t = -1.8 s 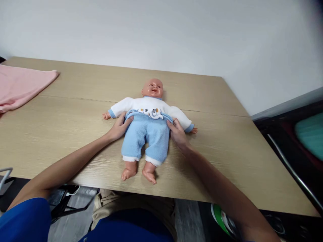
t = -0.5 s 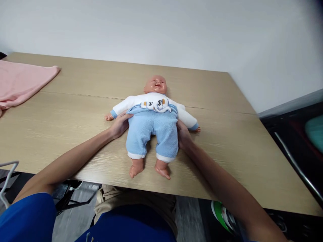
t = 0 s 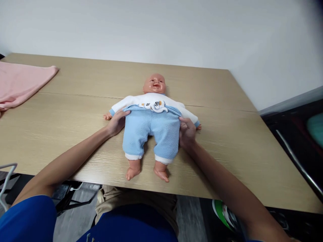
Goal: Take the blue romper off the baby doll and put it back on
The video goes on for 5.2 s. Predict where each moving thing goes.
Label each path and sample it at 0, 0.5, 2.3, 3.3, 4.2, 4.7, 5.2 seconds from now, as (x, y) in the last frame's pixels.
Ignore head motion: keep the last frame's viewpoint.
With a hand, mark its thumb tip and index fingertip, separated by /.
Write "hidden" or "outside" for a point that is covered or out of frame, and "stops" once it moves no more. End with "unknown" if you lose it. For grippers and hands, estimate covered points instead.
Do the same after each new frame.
baby doll in white shirt: (153, 118) (152, 121) (151, 120) (146, 123) (149, 122) stops
blue romper with elephant bib: (152, 128) (151, 132) (152, 132) (148, 134) (148, 131) stops
left hand: (131, 111)/(134, 110) (132, 110)/(131, 111) (127, 109)/(128, 111) (119, 105)/(120, 107) (133, 92)/(129, 96) (138, 94)/(135, 98) unknown
right hand: (178, 116)/(170, 116) (172, 117)/(173, 122) (126, 110)/(119, 106) (128, 111)/(138, 113) (139, 101)/(144, 96) (144, 97)/(149, 95) (145, 96)/(149, 94)

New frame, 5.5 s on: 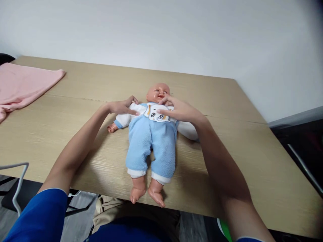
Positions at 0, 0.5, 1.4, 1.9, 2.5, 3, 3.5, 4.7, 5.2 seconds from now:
left hand: (137, 117)/(137, 105) (143, 106)/(141, 103) (183, 122)/(181, 119) (183, 107)/(177, 110) (178, 124)/(172, 121) (180, 116)/(176, 114) (177, 115)/(175, 113) (177, 109)/(174, 108) (170, 106)/(170, 106)
right hand: (154, 112)/(157, 106) (181, 130)/(184, 119) (175, 123)/(179, 112) (171, 129)/(171, 122) (172, 127)/(177, 125) (182, 122)/(182, 124) (175, 127)/(184, 122) (177, 116)/(177, 115) unknown

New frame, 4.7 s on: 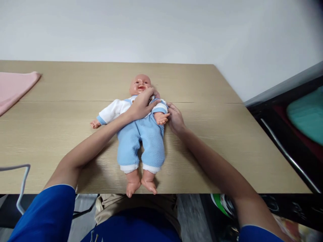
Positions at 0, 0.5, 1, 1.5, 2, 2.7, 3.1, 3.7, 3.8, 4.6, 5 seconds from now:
left hand: (160, 100)/(157, 99) (154, 99)/(154, 98) (154, 100)/(155, 97) (151, 98)/(154, 94) (153, 100)/(155, 98) (154, 101)/(156, 97) (152, 96)/(155, 94) (152, 98)/(154, 94) (151, 98)/(154, 93) (150, 124)/(147, 113) (139, 180)/(124, 155)

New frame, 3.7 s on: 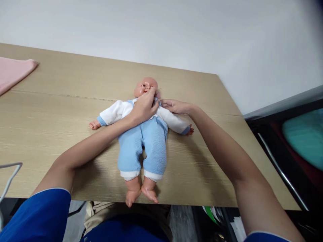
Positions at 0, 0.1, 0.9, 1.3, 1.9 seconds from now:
left hand: (156, 101)/(159, 98) (156, 101)/(159, 97) (155, 131)/(152, 118) (137, 188)/(123, 161) (134, 175)/(131, 156)
right hand: (161, 113)/(159, 107) (161, 113)/(159, 109) (151, 186)/(160, 154) (156, 186)/(154, 166) (182, 163)/(192, 145)

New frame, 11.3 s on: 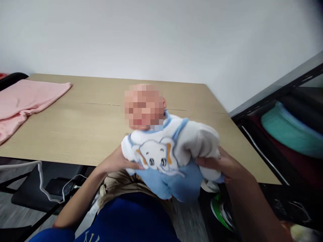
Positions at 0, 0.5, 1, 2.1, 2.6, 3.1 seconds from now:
baby doll in white shirt: (164, 158) (131, 225) (130, 213) (133, 211) (131, 208) (132, 204)
blue romper with elephant bib: (167, 173) (152, 209) (152, 209) (151, 206) (150, 207) (151, 204)
right hand: (188, 157)/(183, 141) outside/(131, 239) (135, 238)/(134, 231) (160, 231)/(160, 236) unknown

